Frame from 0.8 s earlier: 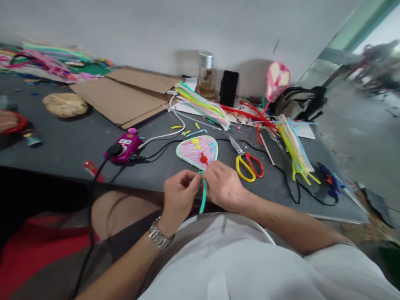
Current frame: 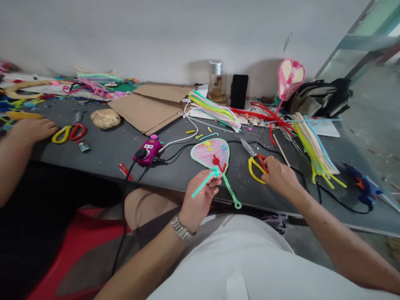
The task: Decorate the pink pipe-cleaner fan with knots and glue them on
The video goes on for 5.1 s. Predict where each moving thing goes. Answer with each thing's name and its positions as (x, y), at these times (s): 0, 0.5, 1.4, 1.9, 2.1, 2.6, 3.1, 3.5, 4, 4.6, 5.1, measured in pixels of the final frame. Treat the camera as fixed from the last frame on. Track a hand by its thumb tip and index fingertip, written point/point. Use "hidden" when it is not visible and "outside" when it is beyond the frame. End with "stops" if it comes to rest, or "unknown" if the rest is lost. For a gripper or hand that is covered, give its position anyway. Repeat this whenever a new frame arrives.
teal pipe-cleaner knot: (215, 172) (219, 166) (223, 169) (223, 173) (224, 173) (230, 175) (213, 176) (214, 172) (210, 169) (196, 167) (200, 150)
scissors with red and yellow handles: (256, 162) (273, 177) (254, 195) (256, 194) (257, 194) (263, 194) (278, 173) (282, 174) stops
left hand: (216, 175)/(214, 175) (221, 169)/(215, 171) (226, 171)/(220, 170) (224, 177)/(223, 175) (224, 179)/(224, 178) (230, 178)/(228, 179) (207, 180)/(211, 177) (206, 178)/(211, 175) (214, 172)/(211, 172) (197, 168)/(192, 171) (201, 152)/(197, 154)
right hand: (265, 173)/(265, 165) (269, 194)/(266, 187) (257, 202)/(262, 194) (260, 199)/(270, 201) (261, 199)/(270, 202) (267, 197)/(273, 199) (278, 175)/(285, 176) (208, 178)/(214, 180) (211, 165)/(216, 173) (206, 175)/(203, 176) (212, 163)/(210, 167)

